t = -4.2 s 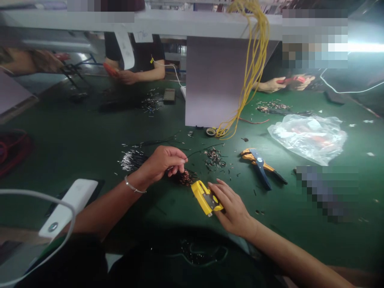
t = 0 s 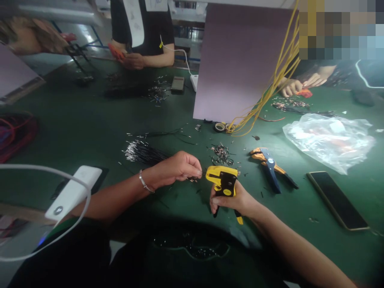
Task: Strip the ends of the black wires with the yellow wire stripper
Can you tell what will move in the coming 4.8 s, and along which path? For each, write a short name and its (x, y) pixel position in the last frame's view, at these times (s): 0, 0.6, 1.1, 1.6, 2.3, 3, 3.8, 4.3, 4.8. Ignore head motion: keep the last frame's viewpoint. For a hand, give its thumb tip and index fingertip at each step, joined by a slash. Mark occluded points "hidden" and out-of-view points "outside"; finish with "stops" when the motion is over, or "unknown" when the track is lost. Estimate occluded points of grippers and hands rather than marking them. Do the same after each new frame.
yellow and black wire stripper: (226, 185) (224, 186) (223, 187) (220, 188) (221, 191) (220, 186) (228, 182) stops
left hand: (202, 176)/(201, 178) (201, 177)/(201, 178) (201, 175)/(200, 178) (207, 187)/(210, 180) (206, 190)/(210, 183) (204, 188)/(208, 182) (198, 176)/(203, 171) (200, 173)/(202, 174) (202, 173)/(202, 176)
right hand: (211, 202)/(213, 199) (209, 202)/(213, 201) (207, 202)/(212, 200) (207, 203)/(212, 201) (209, 209)/(210, 204) (221, 218)/(206, 198) (221, 203)/(214, 198) (224, 204)/(216, 200) (221, 205)/(215, 203)

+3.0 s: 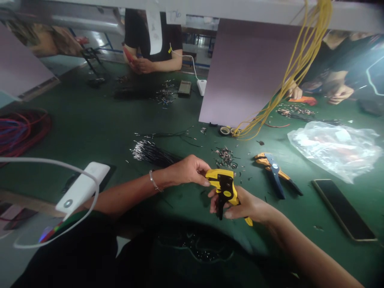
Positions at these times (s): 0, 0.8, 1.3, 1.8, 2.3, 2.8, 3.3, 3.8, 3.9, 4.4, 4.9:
yellow and black wire stripper: (226, 187) (233, 183) (235, 184) (233, 185) (232, 186) stops
left hand: (210, 188)/(214, 182) (204, 176)/(209, 172) (206, 173)/(207, 175) (208, 174)/(208, 177) (211, 177)/(209, 179) (210, 178)/(209, 180) (208, 179)/(208, 181) (206, 180)/(208, 181) (207, 179)/(209, 181) (208, 176)/(208, 179) (207, 174)/(207, 178)
right hand: (226, 218)/(211, 198) (226, 204)/(219, 199) (229, 204)/(221, 201) (226, 206)/(220, 203) (224, 207)/(217, 204) (221, 208)/(217, 204) (219, 208)/(219, 207) (218, 206)/(222, 208) (217, 207)/(222, 208) (218, 203)/(222, 205) (218, 203)/(224, 206)

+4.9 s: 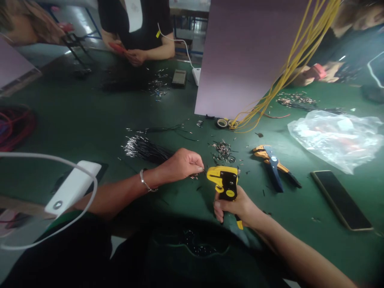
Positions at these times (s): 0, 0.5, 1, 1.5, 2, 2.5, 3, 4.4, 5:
yellow and black wire stripper: (228, 185) (228, 180) (229, 181) (229, 178) (227, 179) (225, 176) (230, 176) (230, 179) (229, 180)
right hand: (215, 201)/(220, 203) (215, 199)/(221, 203) (215, 198)/(221, 203) (216, 195)/(222, 201) (214, 194)/(220, 197) (214, 194)/(219, 196) (221, 195)/(219, 192) (221, 203)/(217, 197) (221, 204)/(216, 198)

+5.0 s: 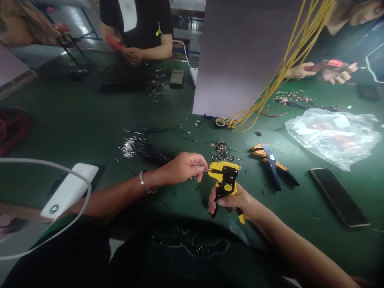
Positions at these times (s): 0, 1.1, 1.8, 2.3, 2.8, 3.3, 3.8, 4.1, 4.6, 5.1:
right hand: (219, 204)/(214, 198) (219, 204)/(215, 199) (215, 202)/(218, 200) (215, 197)/(219, 198) (213, 198)/(219, 198) (214, 196)/(220, 198) (214, 198)/(220, 201) (214, 198)/(219, 201) (216, 199)/(221, 201) (215, 201)/(217, 203)

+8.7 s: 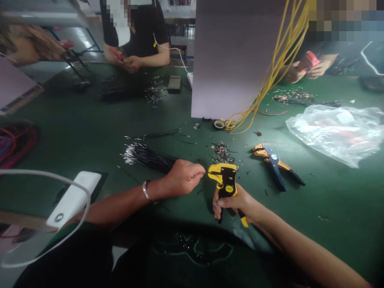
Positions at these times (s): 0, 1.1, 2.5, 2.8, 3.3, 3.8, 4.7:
yellow and black wire stripper: (227, 182) (227, 182) (231, 178) (230, 179) (228, 179) (231, 177) (241, 171)
thin black wire: (206, 172) (206, 173) (205, 169) (204, 167) (204, 166) (204, 165) (213, 184)
left hand: (202, 173)/(202, 178) (201, 175)/(199, 181) (199, 171)/(199, 177) (197, 171)/(197, 177) (198, 171)/(196, 179) (198, 171)/(195, 179) (205, 189)/(211, 184)
right hand: (218, 204)/(218, 202) (216, 203)/(218, 202) (217, 198)/(219, 197) (218, 201)/(218, 198) (217, 200)/(215, 197) (219, 197)/(218, 193) (225, 191)/(223, 186)

